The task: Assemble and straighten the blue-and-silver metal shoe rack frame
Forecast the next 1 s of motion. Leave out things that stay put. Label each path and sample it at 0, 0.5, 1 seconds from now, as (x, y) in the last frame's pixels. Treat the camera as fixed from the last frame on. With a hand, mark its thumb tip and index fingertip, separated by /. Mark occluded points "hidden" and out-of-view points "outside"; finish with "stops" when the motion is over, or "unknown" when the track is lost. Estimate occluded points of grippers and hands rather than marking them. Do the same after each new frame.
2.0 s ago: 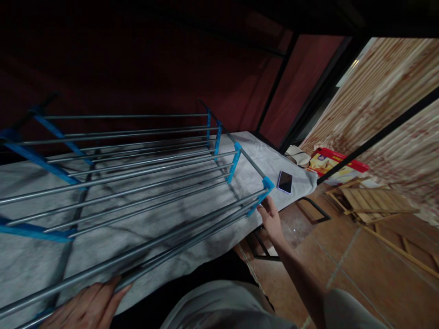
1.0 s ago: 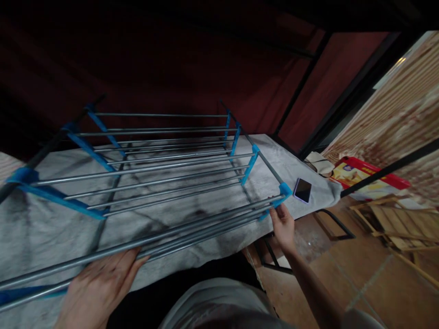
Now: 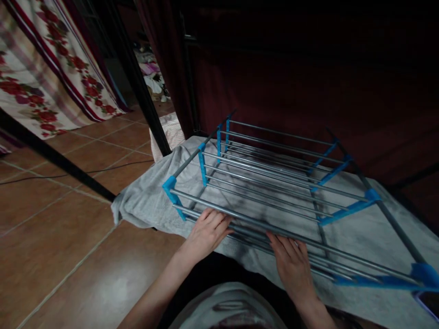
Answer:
left hand: (230, 231)/(232, 222) (163, 194)/(176, 201) (160, 187)/(176, 198)

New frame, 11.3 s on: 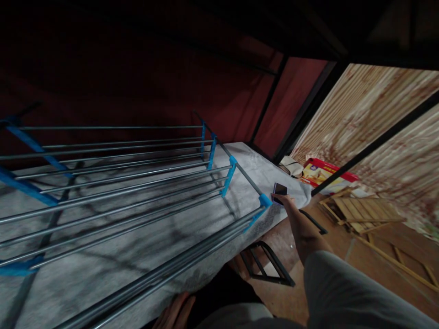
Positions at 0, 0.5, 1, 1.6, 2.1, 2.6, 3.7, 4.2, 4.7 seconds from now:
blue-and-silver metal shoe rack: (141, 203) (141, 203) (146, 198) (146, 194) (148, 194) (145, 202) (137, 207) (158, 207) (161, 205)
right hand: (269, 192)/(279, 193) (273, 194)/(283, 196) (281, 196)/(292, 196) (248, 228)/(244, 219) (258, 223)/(251, 216) (257, 225)/(251, 216) (255, 227)/(251, 218) unknown

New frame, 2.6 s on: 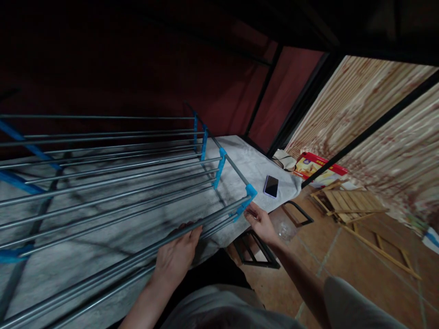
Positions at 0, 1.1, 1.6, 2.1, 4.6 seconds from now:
blue-and-silver metal shoe rack: (136, 194) (127, 198) (141, 202) (143, 201) (126, 195)
left hand: (187, 240)/(202, 227) (191, 241)/(205, 226) outside/(117, 312) unknown

